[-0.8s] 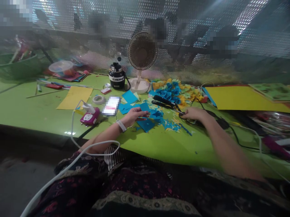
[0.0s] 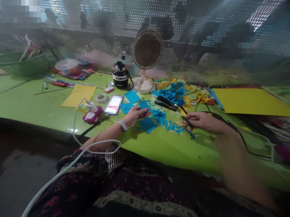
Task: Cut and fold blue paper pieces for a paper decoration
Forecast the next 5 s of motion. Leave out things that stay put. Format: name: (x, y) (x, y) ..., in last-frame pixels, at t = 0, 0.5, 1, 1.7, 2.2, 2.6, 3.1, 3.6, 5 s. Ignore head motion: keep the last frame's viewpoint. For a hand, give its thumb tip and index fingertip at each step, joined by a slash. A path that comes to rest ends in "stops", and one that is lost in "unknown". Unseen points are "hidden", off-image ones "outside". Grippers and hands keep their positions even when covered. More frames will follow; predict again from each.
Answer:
black-handled scissors: (186, 119) (159, 115) (159, 120) stops
right hand: (181, 121)/(184, 123) (155, 117)/(159, 122) (153, 123)/(158, 124) stops

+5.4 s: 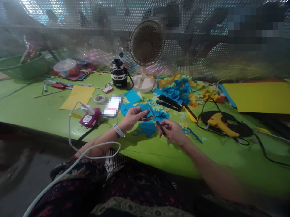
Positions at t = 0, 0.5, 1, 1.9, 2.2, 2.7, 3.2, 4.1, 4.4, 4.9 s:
folded blue paper piece: (146, 110) (146, 112) (146, 112) (143, 110) (143, 110) (143, 111) (149, 115) (153, 119) (152, 120) (151, 121)
black-handled scissors: (159, 125) (157, 124) (156, 124) (184, 107) (190, 111) (184, 115) (186, 113) stops
left hand: (150, 111)/(143, 115) (147, 110)/(149, 101) (147, 112)/(149, 104) (144, 111)/(146, 103) (144, 110)/(146, 103) (145, 112)/(147, 103) (150, 118)/(153, 109) (153, 124)/(154, 118) (152, 122)/(152, 121) (150, 123)/(150, 121)
right hand: (153, 127)/(160, 129) (152, 127)/(159, 129) (152, 127)/(158, 129) (180, 109)/(180, 112) (188, 110)/(193, 116) (184, 108)/(182, 108) (153, 122)/(153, 120) (158, 120)/(157, 122) (158, 123)/(154, 123) (158, 123)/(156, 123)

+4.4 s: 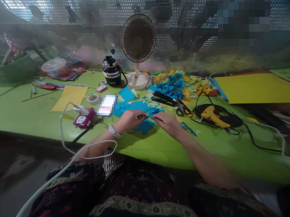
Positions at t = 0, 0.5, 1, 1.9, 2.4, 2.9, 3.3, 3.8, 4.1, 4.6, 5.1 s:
folded blue paper piece: (147, 117) (147, 118) (142, 116) (144, 112) (146, 111) stops
small dark blue thread snips: (190, 130) (190, 130) (190, 130) (163, 111) (156, 116) (153, 116) stops
left hand: (147, 118)/(147, 118) (146, 120)/(146, 118) (146, 114)/(145, 115) (143, 108)/(145, 109) (145, 110)/(146, 111) (146, 112)/(147, 113) (147, 112)/(148, 114) (146, 111)/(146, 112) (146, 111)/(143, 111) (146, 111)/(145, 111) (145, 111)/(146, 110)
right hand: (153, 119)/(150, 119) (153, 119)/(151, 119) (180, 114)/(180, 112) (160, 115)/(157, 112) (154, 117)/(150, 113) (155, 118)/(148, 113) (154, 119)/(147, 115) (149, 123)/(146, 119) (149, 118)/(148, 118) stops

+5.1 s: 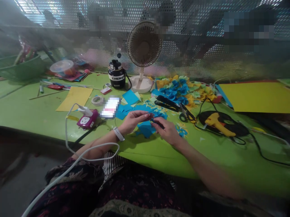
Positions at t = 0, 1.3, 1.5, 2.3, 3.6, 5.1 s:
right hand: (152, 124)/(150, 123) (152, 123)/(152, 124) (152, 123)/(152, 124) (151, 125)/(151, 123) (152, 123)/(149, 125) (152, 123)/(153, 130)

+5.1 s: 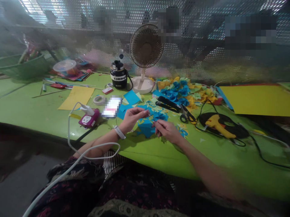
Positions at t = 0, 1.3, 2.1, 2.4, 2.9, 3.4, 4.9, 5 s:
folded blue paper piece: (149, 113) (153, 119) (155, 122) (154, 120) (152, 117) stops
small dark blue thread snips: (156, 123) (163, 121) (165, 125) (166, 121) (163, 120) (158, 119) (158, 122) (159, 124)
left hand: (148, 112)/(146, 112) (152, 119)/(153, 112) (156, 126)/(154, 126) (155, 124)/(154, 124) (152, 116)/(152, 116) (153, 118)/(154, 117) (153, 120)/(151, 119) (152, 119)/(150, 119)
right hand: (153, 123)/(154, 130) (155, 122)/(156, 124) (158, 118)/(159, 121) (158, 117)/(160, 119) (165, 114)/(162, 119) (158, 119)/(157, 124) (155, 123)/(153, 126) (153, 124)/(152, 123)

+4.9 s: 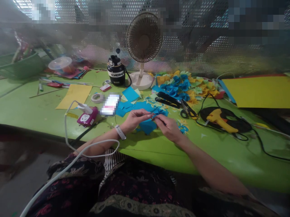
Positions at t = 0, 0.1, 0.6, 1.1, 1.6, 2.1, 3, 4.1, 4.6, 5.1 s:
folded blue paper piece: (152, 115) (151, 115) (152, 114) (151, 115) (151, 114) (152, 116) (152, 115) (150, 112) (144, 106) (150, 114)
small dark blue thread snips: (157, 119) (159, 121) (159, 119) (159, 120) (159, 120) (159, 120) (158, 119) (160, 120) (160, 120) (171, 113)
left hand: (152, 116)/(150, 115) (151, 116)/(149, 116) (151, 115)/(150, 115) (151, 115)/(149, 116) (151, 114)/(147, 115) (151, 116)/(147, 116) (151, 117)/(148, 116) (149, 111)/(145, 112) (145, 106)/(143, 107) (151, 117)/(150, 116)
right hand: (154, 119)/(153, 123) (152, 121)/(151, 119) (155, 118)/(152, 120) (152, 121)/(152, 120) (152, 120)/(152, 119) (151, 122)/(153, 119) (154, 119)/(151, 119) (154, 119)/(153, 120) (154, 119)/(154, 121) (170, 115)/(169, 115)

